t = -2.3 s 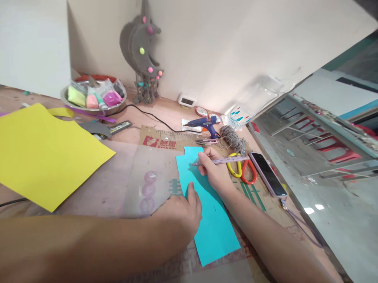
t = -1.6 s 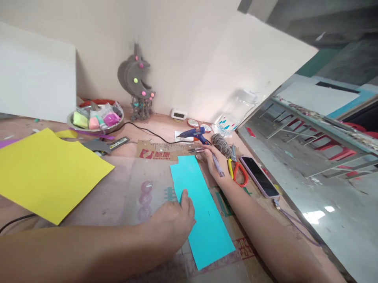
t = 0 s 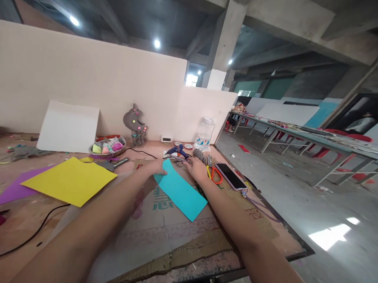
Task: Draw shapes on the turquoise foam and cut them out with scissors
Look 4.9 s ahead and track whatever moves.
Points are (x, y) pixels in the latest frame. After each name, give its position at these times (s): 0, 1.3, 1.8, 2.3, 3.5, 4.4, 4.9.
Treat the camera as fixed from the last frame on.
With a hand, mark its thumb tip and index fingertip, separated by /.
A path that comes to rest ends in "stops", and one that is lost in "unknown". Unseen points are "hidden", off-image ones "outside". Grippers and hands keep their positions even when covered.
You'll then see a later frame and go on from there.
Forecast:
red and yellow scissors: (213, 171) (180, 183) (174, 189) (174, 189) (171, 191) (173, 193) (172, 195)
long turquoise foam sheet: (180, 191) (140, 132) (158, 144) (158, 144) (160, 146) (153, 164) (151, 166)
left hand: (166, 174)/(168, 165) (117, 146)/(111, 150) (127, 153)/(124, 154) (129, 154)/(126, 156) (134, 155)/(137, 171) (129, 159)/(117, 170) (130, 160)/(117, 170)
right hand: (186, 162)/(189, 159) (178, 181)/(170, 178) (172, 189)/(162, 189) (170, 187)/(163, 190) (164, 192)/(160, 194) (164, 196)/(165, 202) (162, 197)/(165, 203)

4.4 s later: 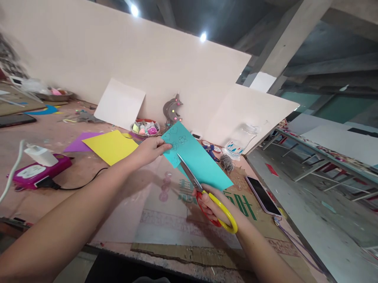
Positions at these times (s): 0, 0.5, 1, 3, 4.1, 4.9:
long turquoise foam sheet: (195, 157) (192, 159) (195, 160) (200, 164) (209, 145) (208, 149)
left hand: (172, 145)/(159, 153) (171, 147)/(159, 153) (172, 148)/(160, 154) (178, 147)/(173, 158) (184, 155)/(179, 166) (184, 162)/(172, 169)
right hand: (200, 193)/(195, 198) (198, 193)/(194, 199) (200, 194)/(194, 197) (205, 197)/(197, 197) (206, 187)/(194, 187) (209, 189)/(193, 187)

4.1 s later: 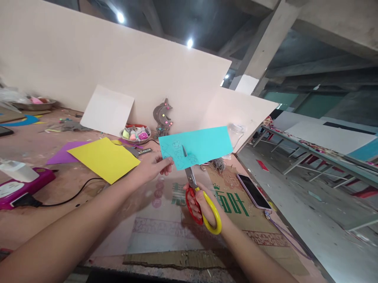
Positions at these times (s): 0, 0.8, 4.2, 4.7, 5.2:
red and yellow scissors: (197, 191) (196, 191) (206, 169) stops
long turquoise foam sheet: (198, 147) (196, 151) hidden (103, 143) (88, 149)
yellow foam sheet: (104, 158) (104, 158) hidden (78, 147) (74, 155)
left hand: (174, 158)/(170, 170) (174, 166)/(163, 173) unknown
right hand: (197, 189)/(186, 190) (199, 190)/(185, 189) (202, 171)/(205, 167) (203, 171)/(205, 167) (200, 173)/(201, 166)

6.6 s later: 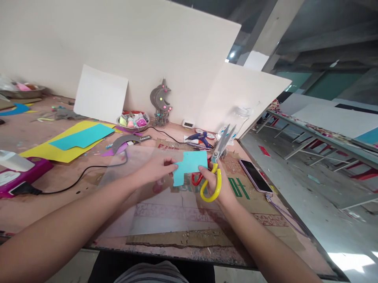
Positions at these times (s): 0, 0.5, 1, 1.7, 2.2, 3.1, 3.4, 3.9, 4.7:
red and yellow scissors: (214, 166) (206, 169) (202, 172) (196, 176) stops
small turquoise foam cutout: (189, 166) (185, 179) (162, 132) (171, 134) (180, 143) (179, 145) (182, 149) (181, 152) (176, 144)
left hand: (179, 168)/(175, 171) (181, 165)/(177, 171) (159, 138)/(155, 142) (168, 138)/(164, 145) (177, 145)/(173, 151) (175, 149)/(171, 154) (180, 156)/(174, 161) (180, 158)/(174, 161) (176, 144)/(170, 153)
right hand: (200, 165)/(204, 160) (195, 172)/(196, 166) unknown

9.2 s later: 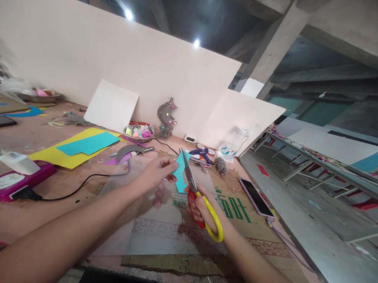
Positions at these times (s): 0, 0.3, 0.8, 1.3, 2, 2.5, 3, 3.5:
right hand: (197, 196)/(187, 194) (196, 196)/(186, 193) (197, 195)/(187, 193) (202, 201)/(185, 193) (201, 198)/(185, 192) (201, 198)/(186, 192) stops

